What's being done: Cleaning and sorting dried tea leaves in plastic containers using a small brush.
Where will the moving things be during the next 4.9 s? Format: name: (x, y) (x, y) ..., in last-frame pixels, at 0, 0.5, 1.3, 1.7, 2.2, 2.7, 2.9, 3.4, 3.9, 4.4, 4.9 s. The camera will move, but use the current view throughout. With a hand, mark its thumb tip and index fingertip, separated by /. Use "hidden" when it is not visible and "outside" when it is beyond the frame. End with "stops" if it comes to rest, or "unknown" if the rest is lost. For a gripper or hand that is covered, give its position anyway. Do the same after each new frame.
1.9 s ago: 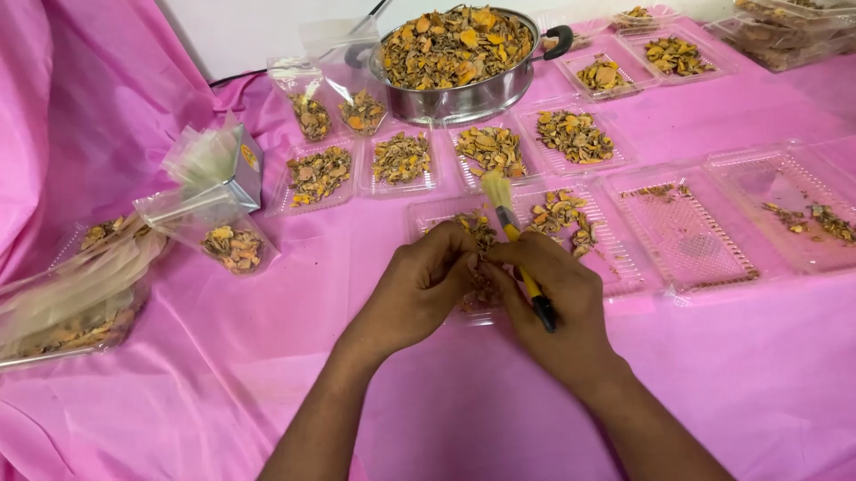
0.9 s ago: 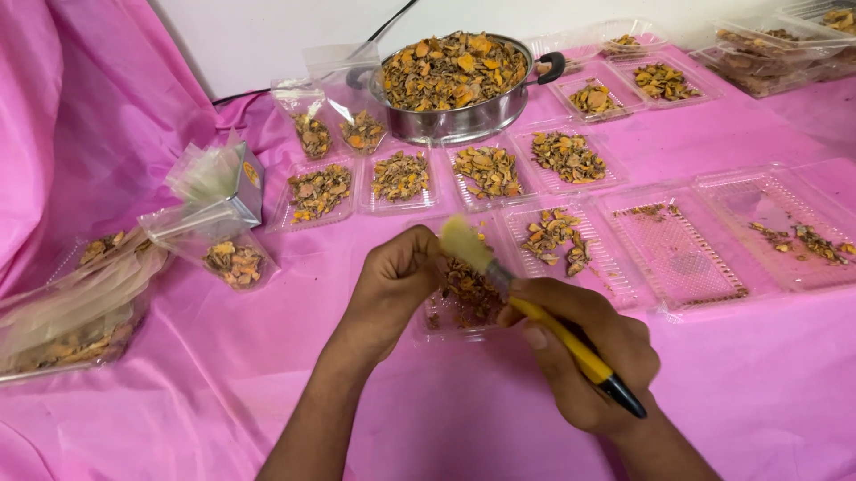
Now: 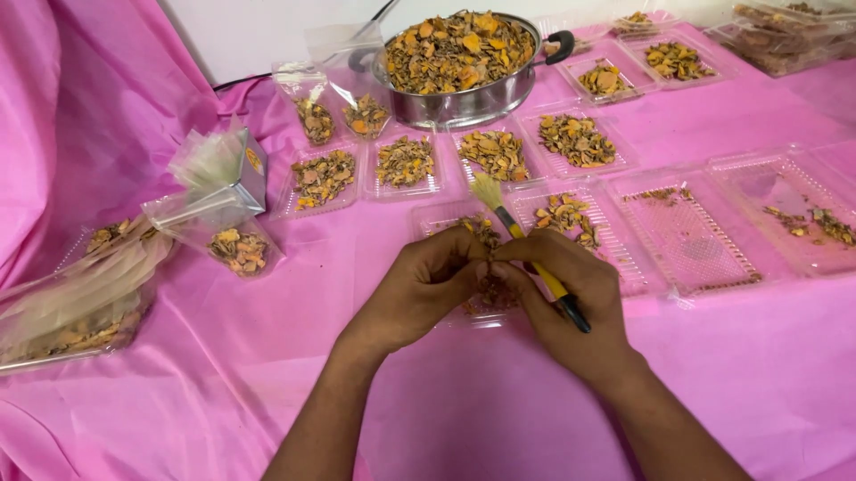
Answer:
yellow-handled brush: (527, 251) (558, 219) (535, 225) (533, 239) (531, 294) (538, 285) (554, 265) (557, 228) (511, 215) (537, 223) (551, 266)
small dried orange-brown piece: hidden hidden (484, 250) (483, 245) (454, 239) (455, 238) (454, 240) hidden hidden hidden hidden
small dried orange-brown piece: hidden hidden hidden hidden hidden hidden hidden hidden hidden (482, 253) (465, 241)
left hand: (486, 264)/(478, 281) (433, 239)/(437, 242) (470, 260)/(475, 256) (477, 274)/(477, 267) (448, 247)/(446, 258) (451, 246)/(453, 256) (451, 251)/(450, 258) (437, 257)/(443, 261) (440, 248)/(442, 258) (479, 270)/(484, 265) (459, 252)/(458, 263)
right hand: (499, 265)/(494, 261) (576, 269)/(496, 236) (497, 264)/(484, 257) (501, 254)/(485, 251) (536, 302)/(508, 281) (545, 289)/(520, 266) (557, 258)/(532, 249) (573, 289)/(499, 250) (527, 286)/(493, 274) (499, 262)/(486, 259) (562, 271)/(543, 211)

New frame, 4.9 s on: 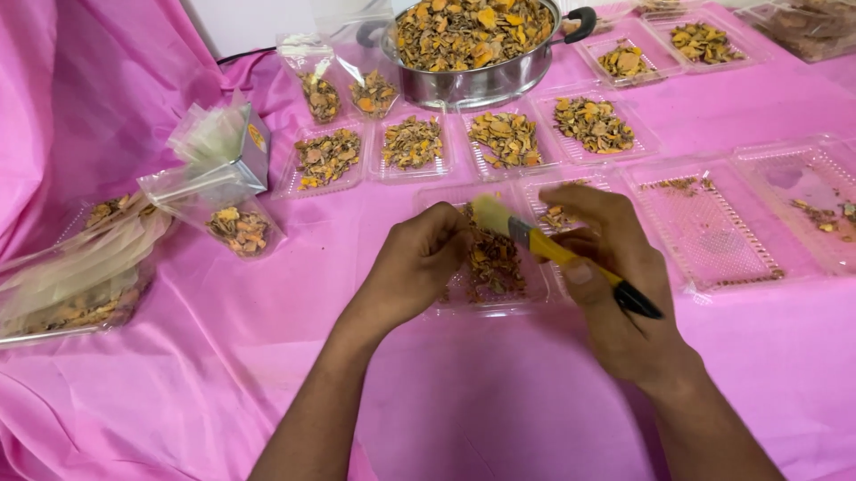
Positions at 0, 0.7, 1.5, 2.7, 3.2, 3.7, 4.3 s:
yellow-handled brush: (562, 257) (560, 265) (560, 232) (543, 278) (557, 287) (535, 240) (552, 198)
small dried orange-brown piece: (469, 227) (462, 227) (465, 231) (447, 215) (453, 214) (493, 253) hidden
left hand: (463, 239)/(461, 251) (459, 227)/(447, 246) (467, 234)/(459, 255) (442, 212)/(445, 231) (447, 212)/(452, 225) (488, 248)/(488, 268) (438, 234)/(440, 234)
right hand: (574, 262)/(555, 197) (564, 258)/(537, 255) (540, 252)/(524, 240) (537, 290)/(523, 252) (546, 285)/(526, 269) (504, 262)/(500, 257) (542, 227)/(510, 215)

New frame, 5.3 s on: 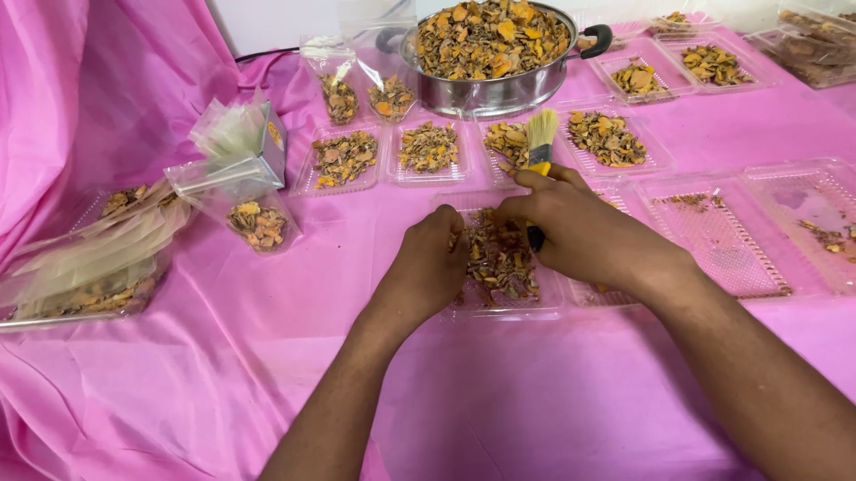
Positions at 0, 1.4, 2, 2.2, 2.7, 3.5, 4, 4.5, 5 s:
yellow-handled brush: (538, 176) (555, 229) (551, 285) (530, 285) (549, 288) (554, 250) (562, 266) (555, 271) (566, 273)
small dried orange-brown piece: hidden (482, 242) (461, 225) (458, 224) (455, 220) (509, 257) (522, 268) (508, 269) (492, 262)
left hand: (464, 244)/(465, 248) (472, 261)/(471, 258) (457, 238)/(447, 242) (460, 239)/(444, 242) (451, 236)/(449, 237) (491, 276)/(491, 279) (524, 277)/(533, 274) (492, 285)/(502, 282) (478, 291)/(487, 279)
right hand: (551, 245)/(501, 225) (524, 241)/(498, 209) (559, 293)/(535, 263) (528, 298)/(512, 267) (557, 300)/(537, 267) (532, 282)/(526, 247) (542, 276)/(531, 270) (525, 276)/(524, 264) (539, 269)/(532, 256)

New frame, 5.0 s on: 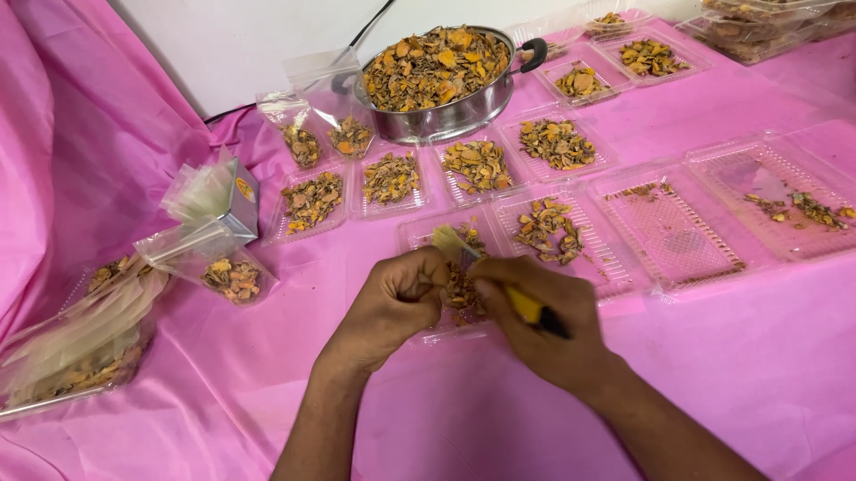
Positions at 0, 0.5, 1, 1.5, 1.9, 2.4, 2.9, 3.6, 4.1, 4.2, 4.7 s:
yellow-handled brush: (503, 283) (528, 306) (467, 248) (570, 190) (503, 216) (492, 212) (484, 218) (522, 275) (488, 309) (507, 320) (505, 274)
small dried orange-brown piece: (447, 281) (419, 257) (439, 266) hidden hidden hidden hidden hidden hidden hidden hidden
small dried orange piece: hidden hidden hidden hidden hidden (456, 264) (449, 261) (425, 254) (416, 255) (425, 253) (459, 276)
left hand: (439, 310)/(443, 297) (412, 281)/(411, 270) (435, 281)/(424, 282) (410, 272)/(406, 278) (415, 270)/(406, 278) (447, 274)/(444, 279) (450, 272)/(452, 278) (422, 274)/(411, 277) (425, 273)/(431, 266) (421, 273)/(420, 271) (447, 295)/(443, 293)
right hand: (479, 283)/(471, 272) (527, 309)/(510, 276) (457, 276)/(438, 251) (551, 192)/(547, 198) (488, 269)/(477, 272) (472, 269)/(465, 265) (457, 268)/(451, 262) (529, 284)/(508, 252) (489, 326)/(471, 306) (499, 317)/(491, 326) (490, 293)/(473, 274)

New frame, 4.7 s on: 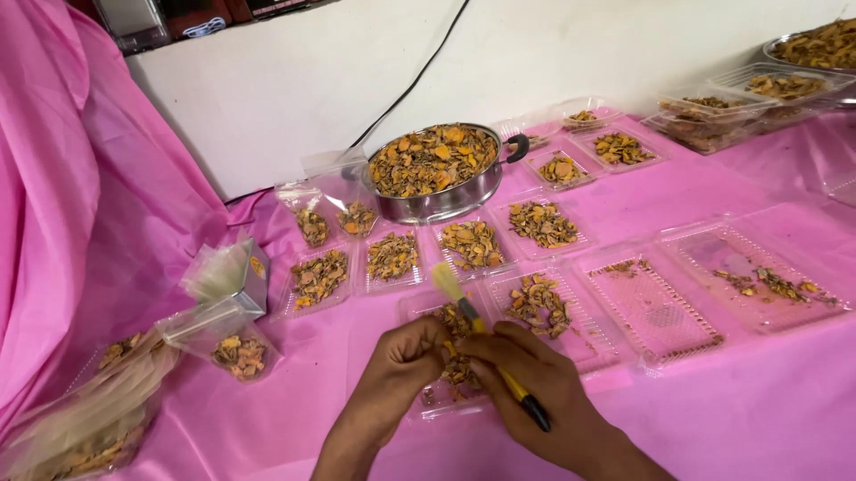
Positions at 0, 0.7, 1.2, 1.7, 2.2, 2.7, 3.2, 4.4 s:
yellow-handled brush: (490, 346) (494, 336) (535, 384) (523, 339) (478, 302) (550, 257) (458, 260) (459, 283)
small dried orange piece: (449, 347) (462, 343) (428, 330) (429, 323) (446, 319) hidden hidden hidden
left hand: (441, 366)/(437, 364) (461, 353)/(465, 358) (431, 345)/(429, 341) (428, 334)/(429, 335) (449, 343)/(464, 328) (416, 328)/(427, 315) (412, 328)/(419, 320) (427, 324)/(435, 324)
right hand: (476, 364)/(461, 346) (471, 350)/(466, 342) (527, 385)/(516, 335) (513, 338)/(485, 317) (448, 329)/(445, 322) (534, 278)/(528, 274) (462, 311)/(452, 304) (427, 312)/(421, 310)

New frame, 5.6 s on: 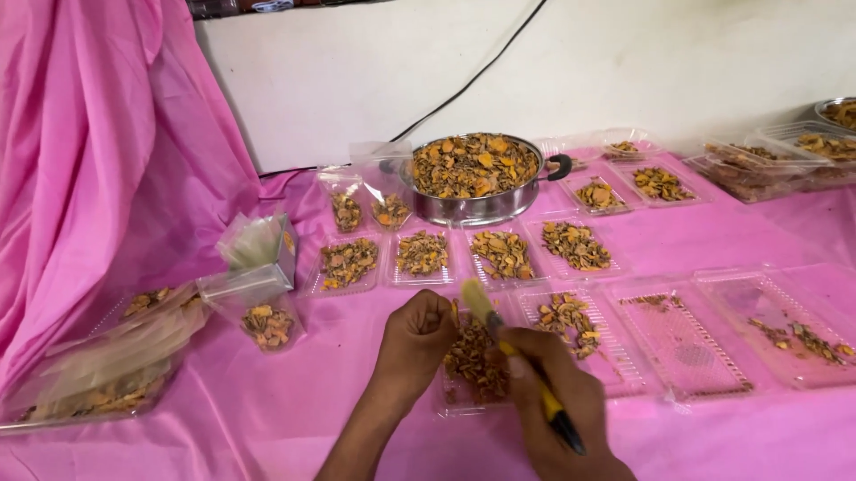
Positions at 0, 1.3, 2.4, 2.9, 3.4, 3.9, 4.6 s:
yellow-handled brush: (520, 363) (539, 374) (529, 337) (561, 364) (560, 339) (541, 330) (527, 309)
small dried orange piece: (453, 309) (452, 307) (489, 340) (459, 326) (447, 316) (476, 330) hidden
left hand: (450, 320)/(441, 331) (449, 323)/(440, 332) (482, 345)/(487, 348) (456, 336)/(452, 341) (443, 330)/(441, 335) (471, 349)/(463, 351) (448, 336)/(451, 324)
right hand: (517, 367)/(504, 335) (538, 364)/(521, 348) (501, 349)/(495, 340) (560, 371)/(542, 337) (556, 347)/(537, 316) (515, 351)/(505, 326) (521, 357)/(481, 330)

